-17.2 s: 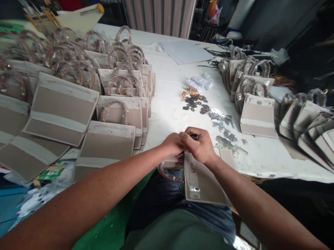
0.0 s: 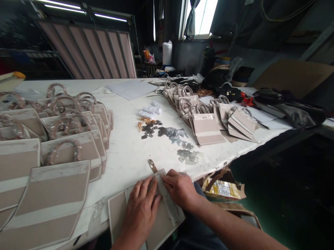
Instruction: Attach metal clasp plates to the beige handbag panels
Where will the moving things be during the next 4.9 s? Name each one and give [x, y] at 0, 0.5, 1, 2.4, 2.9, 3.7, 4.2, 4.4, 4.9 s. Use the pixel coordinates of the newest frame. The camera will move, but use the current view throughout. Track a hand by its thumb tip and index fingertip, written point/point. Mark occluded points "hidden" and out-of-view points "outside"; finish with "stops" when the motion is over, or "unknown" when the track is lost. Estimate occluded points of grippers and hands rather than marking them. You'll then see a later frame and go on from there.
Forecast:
beige handbag panel assembly with ring handles: [147, 212] [149, 220] [147, 219] [148, 219] [148, 218] [150, 219] [150, 220] [150, 220] [150, 222]
small silver clasp plate: hidden hidden hidden hidden hidden hidden hidden [177, 143] [155, 183]
left hand: [155, 195]/[158, 180] [156, 198]/[155, 182] [156, 199]/[155, 182] [156, 200]/[155, 183] [156, 199]/[155, 183] [159, 201]/[157, 184] stops
right hand: [165, 183]/[162, 185] [190, 152]/[189, 148] [189, 148]/[190, 146] [187, 145]/[185, 144] [185, 145]/[185, 143] [186, 145]/[187, 144] [186, 145]/[186, 144] [179, 147]/[178, 147] [161, 182]/[156, 185]

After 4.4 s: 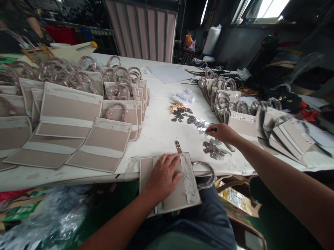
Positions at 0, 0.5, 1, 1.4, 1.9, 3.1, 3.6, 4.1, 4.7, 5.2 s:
small silver clasp plate: [207, 131] [180, 157] [181, 158] [181, 157] [184, 156] [185, 160] [184, 160] [184, 159] stops
left hand: [179, 173]/[181, 159] [179, 173]/[179, 158] [179, 173]/[180, 158] [181, 167]/[182, 160] [181, 160]/[185, 159] stops
right hand: [207, 135]/[206, 135] [185, 159]/[180, 160] [184, 159]/[182, 159] [183, 158]/[184, 158] [190, 158]/[186, 158] [190, 161]/[186, 161] [188, 163]/[185, 162] [188, 162]/[186, 166] [190, 161]/[188, 162] [191, 161]/[188, 159]

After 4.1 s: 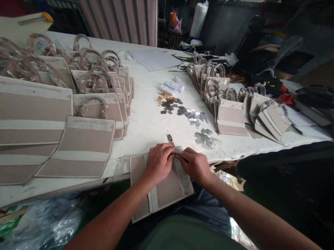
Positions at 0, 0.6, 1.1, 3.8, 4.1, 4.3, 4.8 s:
small dark-handled hand tool: hidden hidden hidden [169, 145] [178, 141] [181, 146] [186, 146]
left hand: [172, 155]/[176, 155] [173, 156]/[178, 153] [173, 156]/[179, 153] [178, 150]/[170, 148] [175, 154]/[167, 152] [174, 155]/[167, 156] [175, 153]/[168, 155]
right hand: [181, 157]/[179, 160] [183, 156]/[180, 157] [183, 155]/[181, 153] [148, 147]/[165, 156] [165, 136]/[174, 150] [179, 129]/[184, 146] [182, 133]/[187, 148]

